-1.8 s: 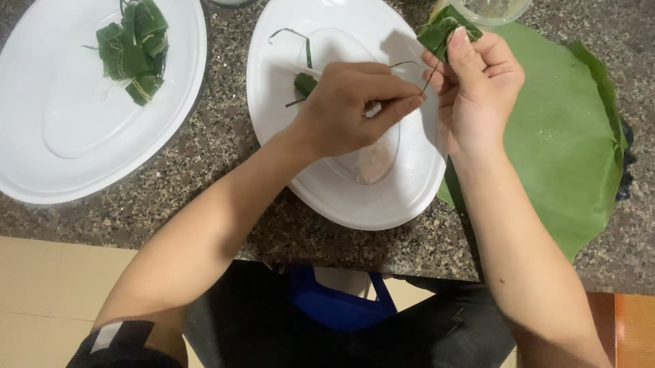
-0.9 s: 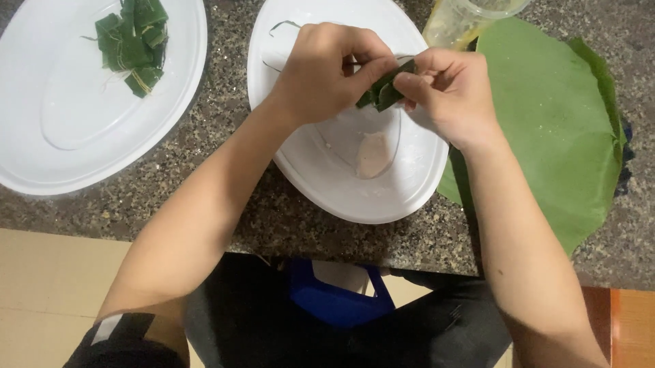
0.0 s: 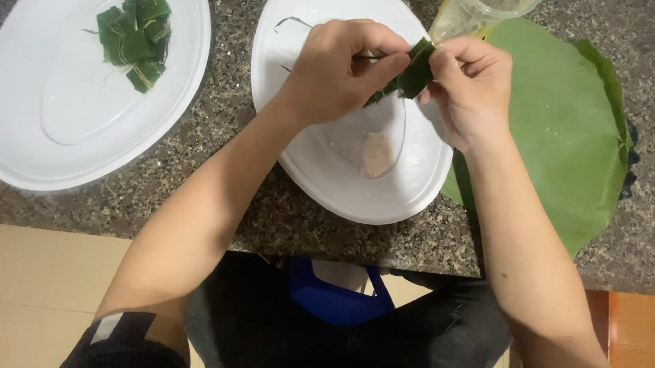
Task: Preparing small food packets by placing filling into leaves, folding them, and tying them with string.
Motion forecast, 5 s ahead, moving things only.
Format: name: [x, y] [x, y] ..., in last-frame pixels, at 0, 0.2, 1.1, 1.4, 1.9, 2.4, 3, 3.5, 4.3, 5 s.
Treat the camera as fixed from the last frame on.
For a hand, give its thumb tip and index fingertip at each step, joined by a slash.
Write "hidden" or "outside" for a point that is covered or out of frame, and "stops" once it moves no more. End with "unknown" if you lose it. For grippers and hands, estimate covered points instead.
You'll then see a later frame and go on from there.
folded green leaf packet: [416, 68] [423, 57] [429, 53] [431, 63] [433, 85] [416, 91] [423, 112] [412, 101] [404, 82] [402, 74]
thin green leaf string: [375, 56] [376, 49] [375, 53] [395, 49] [415, 57] [411, 56] [409, 54] [408, 54] [401, 58] [410, 49]
left hand: [404, 57]/[405, 68] [405, 47]/[410, 61] [413, 60]/[408, 56] [410, 54]/[412, 52] [409, 64]/[419, 68] [416, 77]/[412, 78] [415, 88]/[407, 97] [398, 81]/[396, 89] [391, 71]/[394, 72] [386, 64]/[403, 57]
right hand: [433, 50]/[430, 63] [438, 71]/[422, 56] [446, 48]/[445, 63] [463, 58]/[429, 58] [455, 43]/[448, 62] [419, 88]/[421, 68] [418, 107]/[420, 97] [408, 92]/[415, 95] [407, 68]/[411, 71] [413, 63]/[416, 61]

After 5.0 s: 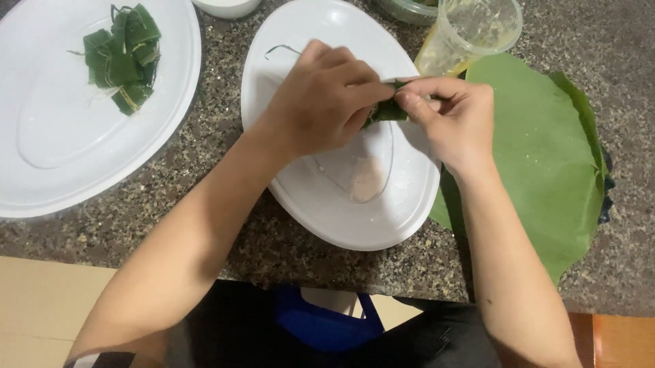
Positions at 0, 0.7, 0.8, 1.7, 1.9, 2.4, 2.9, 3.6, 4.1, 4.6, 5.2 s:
folded green leaf packet: [390, 104] [410, 78] [410, 78] [399, 92] [394, 96] [400, 94] [412, 81] [408, 91] [386, 106] stops
thin green leaf string: [397, 82] [412, 65] [409, 65] [390, 65] [391, 67] [394, 72] [397, 60] [405, 70] [401, 77] stops
left hand: [375, 96]/[391, 90] [392, 90]/[395, 71] [392, 93]/[396, 69] [392, 78]/[386, 81] [383, 73]/[376, 81] [379, 81]/[366, 78] [389, 88]/[383, 92] [391, 82]/[382, 86] [384, 80]/[374, 84] [385, 81]/[393, 80] [381, 74]/[379, 77]
right hand: [401, 94]/[403, 91] [423, 77]/[423, 71] [424, 76]/[424, 71] [412, 85]/[415, 80] [407, 84]/[408, 82] [413, 82]/[409, 78] [422, 75]/[421, 72] [412, 81]/[415, 76] [393, 91]/[395, 90] stops

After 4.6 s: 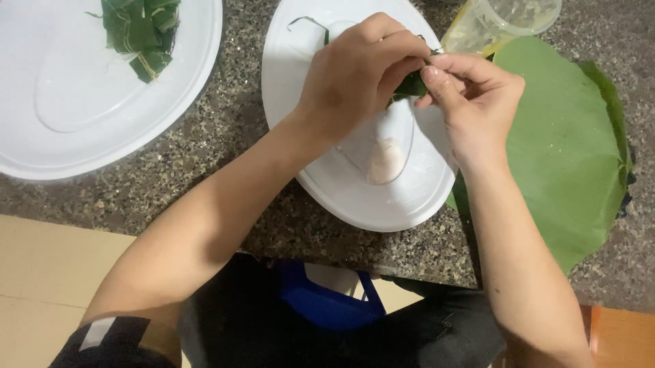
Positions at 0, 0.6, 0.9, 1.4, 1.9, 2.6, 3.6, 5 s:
folded green leaf packet: [411, 84] [411, 81] [412, 87] [410, 90] [412, 88] [420, 85] [429, 80] [453, 49]
thin green leaf string: [432, 52] [429, 54] [432, 59] [428, 57] [424, 61] [421, 75] hidden [415, 88]
left hand: [415, 58]/[423, 57] [413, 50]/[410, 53] [414, 53]/[416, 55] [411, 63]/[422, 60] [412, 66]/[406, 69] [415, 74]/[405, 86] [416, 72]/[438, 63] [422, 66]/[442, 63]
right hand: [422, 71]/[430, 63] [418, 74]/[425, 66] [419, 76]/[426, 68] [420, 72]/[424, 69] [422, 70]/[430, 65] [425, 66]/[444, 70] [443, 63]/[448, 59] [467, 51]/[474, 42]

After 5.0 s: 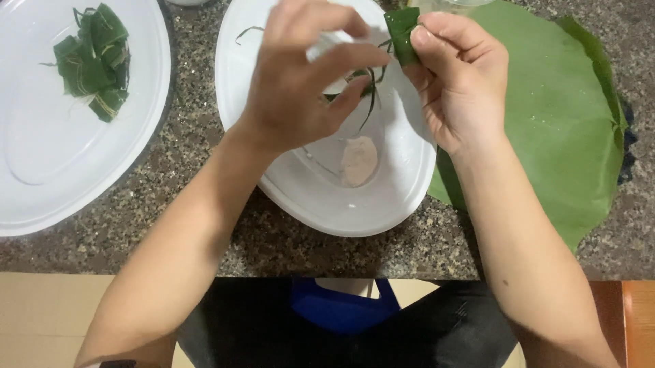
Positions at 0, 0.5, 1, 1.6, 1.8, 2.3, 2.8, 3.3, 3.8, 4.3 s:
folded green leaf packet: [403, 35] [395, 41] [380, 53] [382, 52] [380, 56] [369, 79] [372, 79] [374, 64] [365, 73] [366, 71]
thin green leaf string: [372, 82] [372, 62] [367, 75] [391, 47] [390, 49] [383, 50] [380, 50] [357, 110] [351, 114] [347, 113]
left hand: [362, 62]/[379, 57] [358, 46]/[360, 52] [362, 56]/[359, 67] [349, 45]/[354, 65] [358, 49]/[359, 55] [363, 57]/[360, 55] [366, 64]/[372, 50] [350, 54]/[347, 62] [357, 54]/[344, 53] [354, 50]/[350, 58]
right hand: [417, 35]/[425, 23] [408, 40]/[415, 32] [395, 48]/[399, 43] [398, 47]/[403, 36] [391, 49]/[396, 37] [380, 58]/[397, 55] [383, 51]/[394, 48] [391, 44]/[402, 40] [387, 61]/[386, 46] [383, 50]/[384, 52]

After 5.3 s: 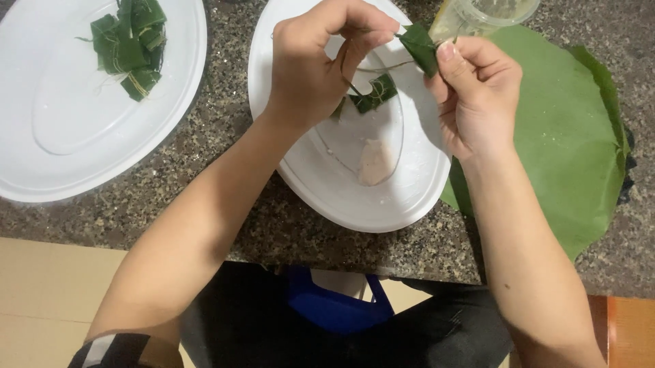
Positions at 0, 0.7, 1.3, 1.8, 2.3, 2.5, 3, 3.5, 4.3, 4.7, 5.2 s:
folded green leaf packet: [420, 49] [406, 72] [399, 92] [404, 98] [403, 94] [404, 93] [403, 89] [399, 91] [403, 86] [403, 84] [411, 91]
thin green leaf string: [381, 68] [358, 42] [399, 33] [437, 38] [445, 37] [446, 35] [445, 38] [436, 45] [448, 40] stops
left hand: [384, 31]/[384, 31] [381, 31]/[381, 30] [404, 47]/[396, 51] [408, 85]/[423, 55] [407, 74]/[410, 60] [405, 66]/[407, 62] [404, 59]/[401, 61] [405, 56]/[400, 58] [405, 69]/[410, 59] [401, 60]/[402, 64] [410, 73]/[417, 67]
right hand: [444, 47]/[439, 55] [432, 63]/[444, 84] [400, 71]/[403, 73] [407, 72]/[430, 25] [411, 70]/[420, 70] [411, 69]/[420, 68] [413, 72]/[423, 70] [404, 80]/[425, 88] [415, 71]/[434, 72] [417, 67]/[437, 73] [418, 69]/[443, 78]

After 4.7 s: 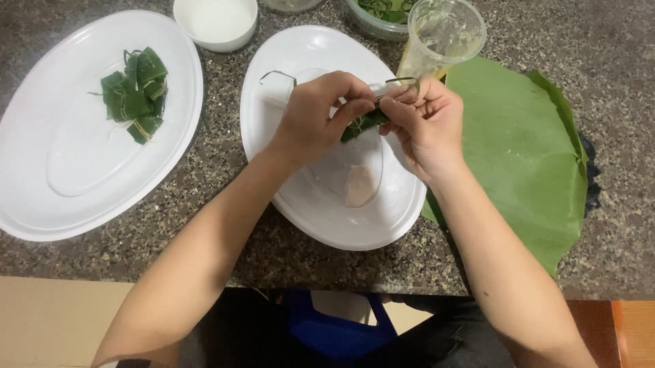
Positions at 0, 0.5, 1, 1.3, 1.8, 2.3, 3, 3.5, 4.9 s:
folded green leaf packet: [376, 118] [381, 123] [379, 124] [380, 121] [386, 120] [399, 98] [388, 93] [386, 94] [336, 71]
thin green leaf string: [409, 81] [409, 81] [404, 82] [406, 82] [412, 77] [436, 75] [415, 71] [418, 74] [386, 97]
left hand: [370, 98]/[371, 101] [376, 109]/[382, 104] [372, 103]/[368, 107] [374, 102]/[377, 104] [372, 94]/[373, 109] [369, 92]/[367, 99] [372, 98]/[371, 91] [370, 95]/[369, 92] [324, 66]/[325, 73]
right hand: [386, 102]/[405, 106] [386, 104]/[408, 111] [381, 106]/[404, 115] [386, 105]/[402, 107] [392, 101]/[411, 107] [417, 88]/[434, 93] [418, 80]/[424, 96] [421, 70]/[428, 93] [447, 70]/[442, 80]

